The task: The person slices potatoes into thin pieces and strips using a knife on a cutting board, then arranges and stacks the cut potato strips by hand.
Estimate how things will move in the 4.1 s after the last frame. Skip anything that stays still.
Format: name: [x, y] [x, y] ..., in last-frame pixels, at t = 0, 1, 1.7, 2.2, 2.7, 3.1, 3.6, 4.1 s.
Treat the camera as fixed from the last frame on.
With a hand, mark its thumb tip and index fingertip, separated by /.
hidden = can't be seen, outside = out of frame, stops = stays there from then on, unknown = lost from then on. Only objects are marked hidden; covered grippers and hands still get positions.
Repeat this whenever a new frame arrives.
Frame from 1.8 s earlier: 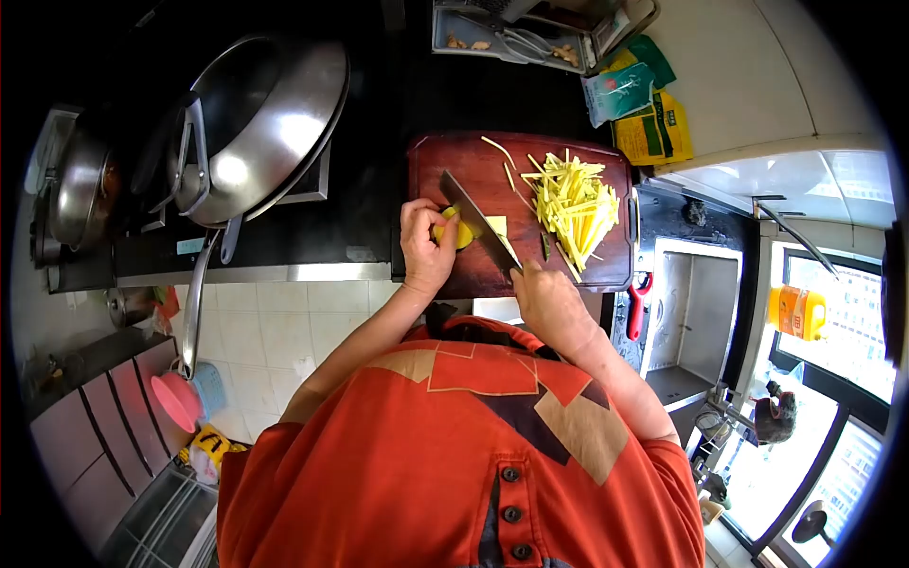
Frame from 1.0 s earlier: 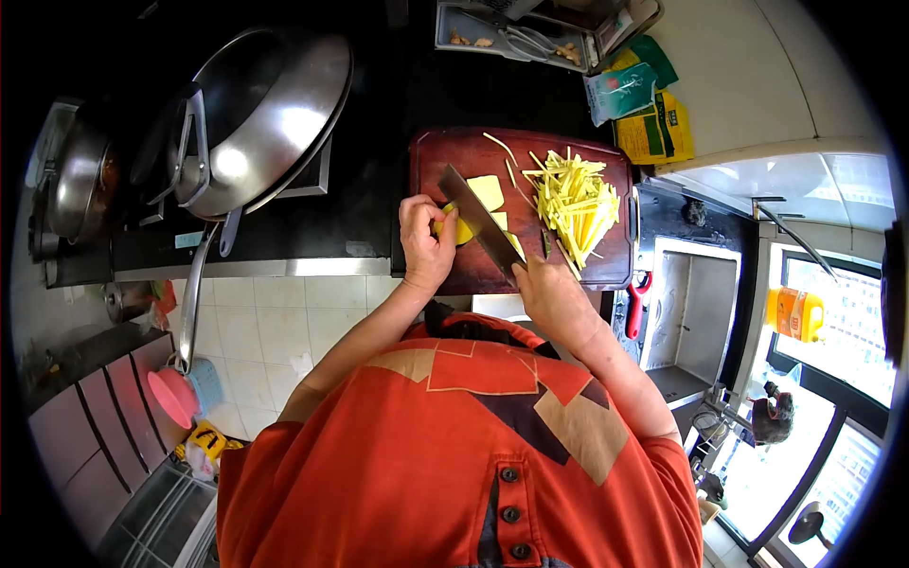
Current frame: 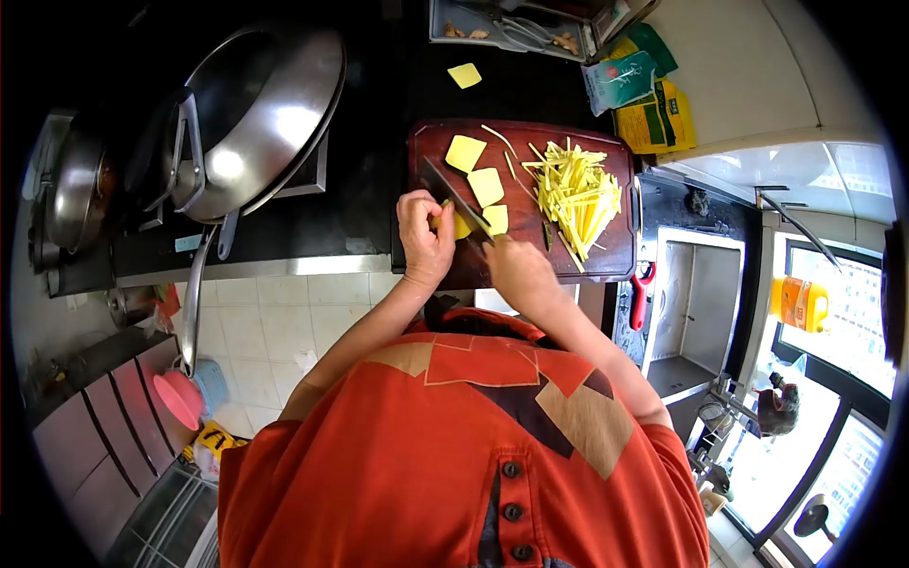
steel cleaver: [457, 199] [461, 204] [456, 203] [470, 213] [461, 203] [528, 198] [544, 210] [528, 232]
yellow potato chunk with dark skin: [454, 223] [452, 224] [451, 225] [452, 224] [452, 229] [448, 228] [425, 101] [430, 82]
left hand: [448, 206]/[437, 212] [444, 205]/[432, 213] [445, 207]/[433, 214] [443, 205]/[433, 211] [445, 207]/[429, 212] [457, 245]/[437, 195] [441, 117]/[411, 70] [440, 96]/[421, 56]
right hand: [487, 248]/[500, 258] [495, 246]/[510, 255] [489, 247]/[503, 255] [506, 262]/[522, 270] [492, 242]/[504, 252] [548, 260]/[557, 258] [566, 279]/[579, 263] [568, 298]/[579, 277]

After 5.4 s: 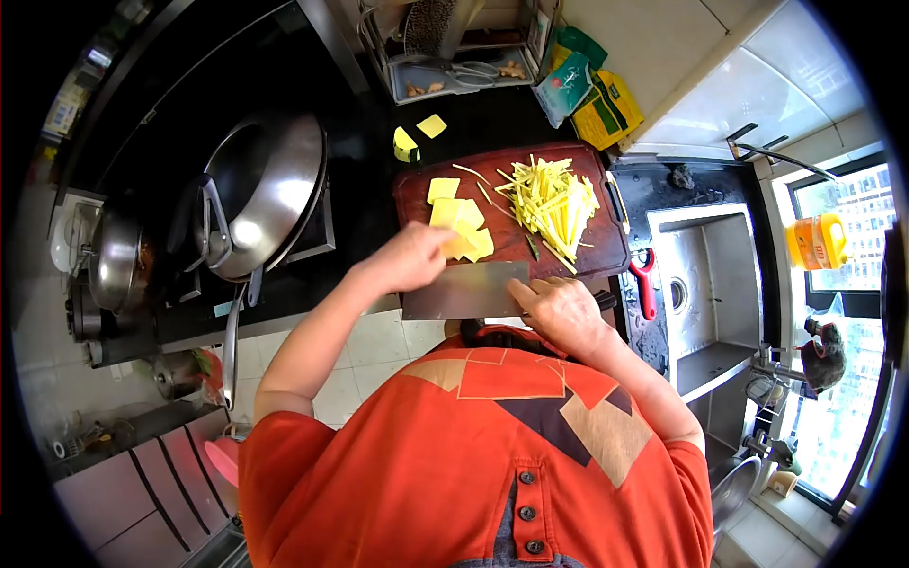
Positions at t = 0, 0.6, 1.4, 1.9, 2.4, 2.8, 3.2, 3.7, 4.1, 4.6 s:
steel cleaver: [466, 291] [543, 256] [593, 185] stops
square potato slice: [432, 126] [441, 127] [431, 161] [445, 265] [438, 233] [442, 218] [446, 219] [441, 196] [433, 225] hidden
square potato slice: hidden hidden hidden [476, 261] [476, 262] [505, 256] [509, 264] stops
left hand: [439, 253]/[459, 238] [432, 129]/[433, 124] [441, 163]/[445, 152] [454, 262]/[460, 245] [437, 235]/[439, 222] [441, 220]/[436, 211] [445, 223]/[431, 212] [435, 192]/[441, 193] [428, 222]/[432, 218] [448, 241]/[468, 229]
right hand: [533, 308]/[530, 297] [596, 311]/[603, 280] [596, 227]/[608, 217] [588, 226]/[604, 211] [478, 264]/[494, 251] [510, 256]/[520, 252] [514, 262]/[526, 256] stops

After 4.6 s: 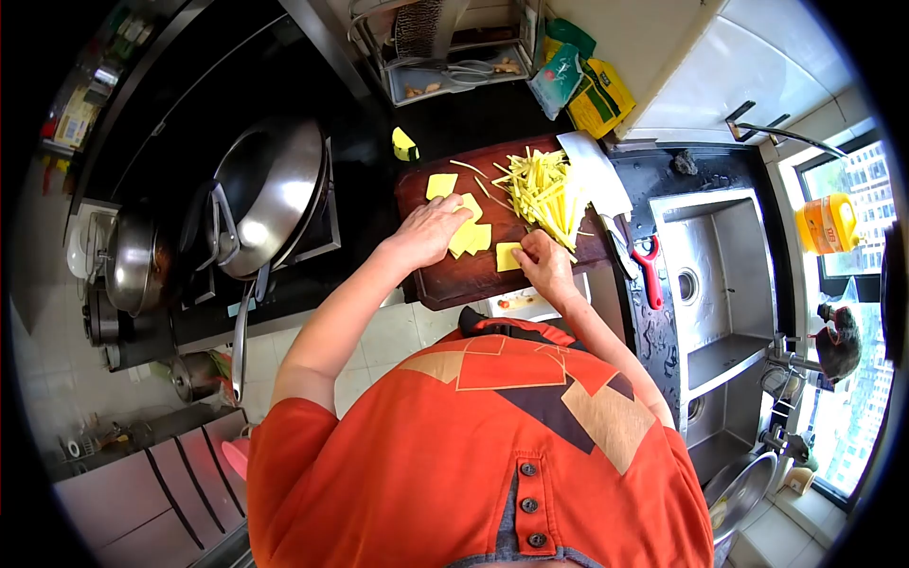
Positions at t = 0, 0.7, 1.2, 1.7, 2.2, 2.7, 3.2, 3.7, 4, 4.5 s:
stack of potato slices: [460, 234] [453, 239] [450, 238] [454, 239] [439, 240] [436, 189] [426, 186] [464, 227] [455, 227] [447, 237]
left hand: [445, 234]/[464, 222] [437, 244]/[456, 222] [433, 256]/[442, 242] [436, 237]/[453, 218] [430, 247]/[441, 226] [439, 191]/[435, 187] [436, 193]/[435, 175] [456, 213]/[477, 206] [444, 216]/[462, 207] [431, 240]/[444, 227]

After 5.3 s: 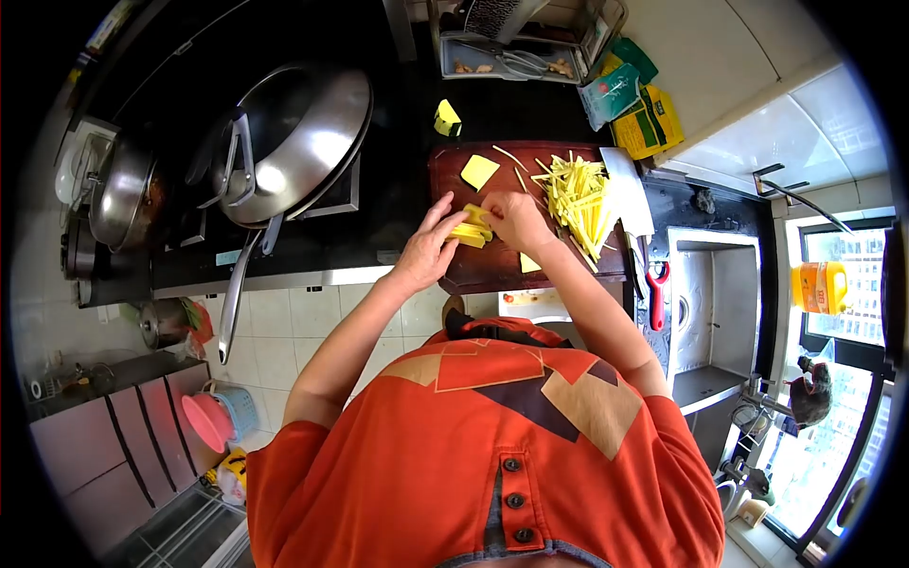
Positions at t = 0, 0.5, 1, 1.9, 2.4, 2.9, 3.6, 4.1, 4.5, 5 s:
square potato slice: [530, 263] [530, 263] [530, 263] [530, 263] [530, 259] [531, 248] [500, 235] hidden hidden hidden
square potato slice: [479, 172] [476, 170] [484, 205] [471, 234] hidden hidden hidden hidden hidden hidden
stack of potato slices: [470, 234] [471, 238] [468, 237] [471, 239] [472, 238] [474, 239] [495, 242] [500, 239] [504, 240] [514, 247]
left hand: [455, 243]/[468, 215] [455, 245]/[465, 223] [454, 247]/[462, 228] [487, 260]/[459, 198] [485, 253]/[469, 200] [486, 249]/[477, 201] [509, 255]/[498, 199] [500, 250]/[502, 199] [505, 252]/[512, 201] [506, 264]/[537, 205]
right hand: [486, 216]/[489, 211] [473, 173]/[485, 150] [498, 203]/[497, 193] [495, 250]/[489, 229] [536, 247]/[548, 242] [540, 250]/[540, 237] [519, 244]/[514, 244] [521, 235]/[524, 224] [523, 218]/[518, 212] [540, 213]/[533, 203]

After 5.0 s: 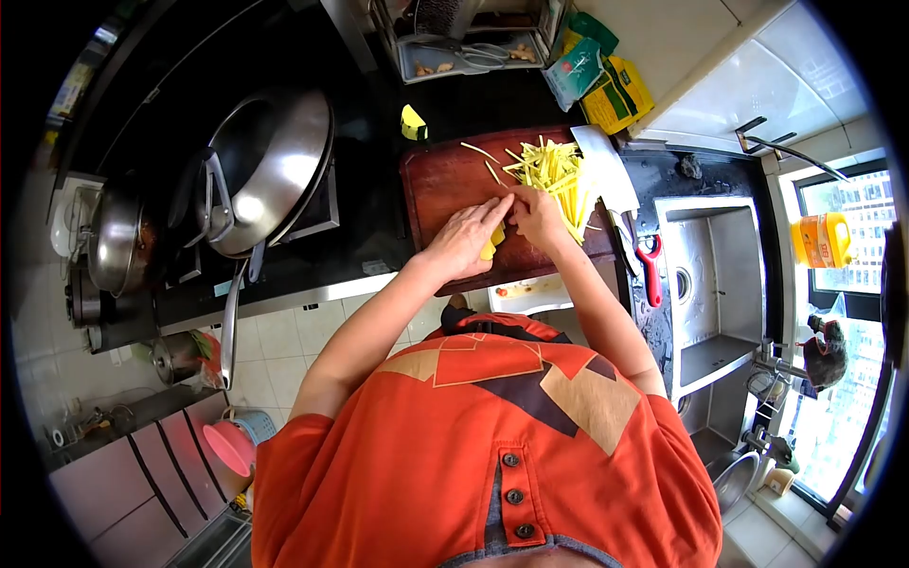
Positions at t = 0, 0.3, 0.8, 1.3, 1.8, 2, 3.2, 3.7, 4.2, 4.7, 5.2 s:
steel cleaver: [606, 169] [606, 169] [606, 169] [606, 169] [606, 169] [606, 170] [520, 199] [515, 219] [571, 246] stops
stack of potato slices: [491, 241] [476, 236] [477, 230] [477, 229] [478, 225] [478, 225] [486, 218] stops
left hand: [486, 259]/[508, 196] [481, 267]/[465, 199] [481, 248]/[469, 199] [482, 252]/[465, 198] [434, 173]/[408, 150] [437, 153]/[429, 146] [479, 215]/[462, 212] [481, 215]/[464, 211] [544, 243]/[544, 254] [546, 229]/[544, 249] [546, 229]/[546, 246]
right hand: [514, 203]/[507, 194] [509, 217]/[510, 214] [503, 230]/[498, 209] [506, 234]/[505, 211] [633, 235]/[636, 221] [635, 252]/[643, 231] [548, 253]/[553, 253] [545, 270]/[551, 272] [598, 294]/[604, 303] [601, 288]/[608, 301] [606, 290]/[615, 292]

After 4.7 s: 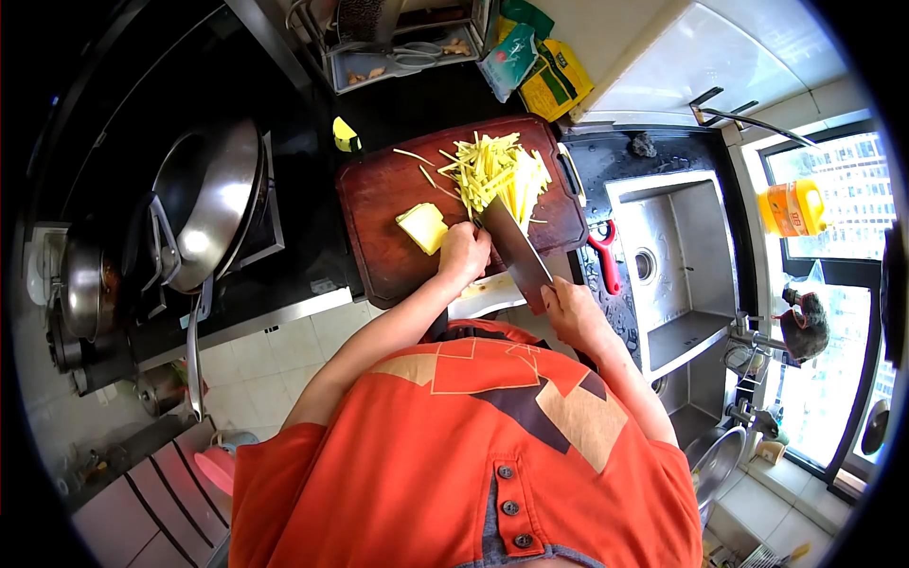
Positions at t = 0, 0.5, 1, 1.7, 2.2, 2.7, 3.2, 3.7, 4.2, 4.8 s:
steel cleaver: [513, 248] [517, 244] [517, 239] [509, 238] [512, 219] [455, 209] [417, 219] [422, 217] [422, 213] [419, 208]
left hand: [485, 229]/[486, 250] [485, 230]/[487, 247] [484, 231]/[484, 246] [486, 231]/[485, 248] [470, 249]/[463, 267] [419, 223]/[407, 234] [413, 208]/[415, 216] stops
right hand: [546, 287]/[556, 298] [553, 287]/[564, 288] [549, 284]/[560, 282] [541, 270]/[554, 279] [547, 268]/[554, 275] [502, 260]/[504, 261] [471, 273]/[472, 268] [469, 262]/[470, 262] [466, 257]/[470, 257] [467, 254]/[468, 255]

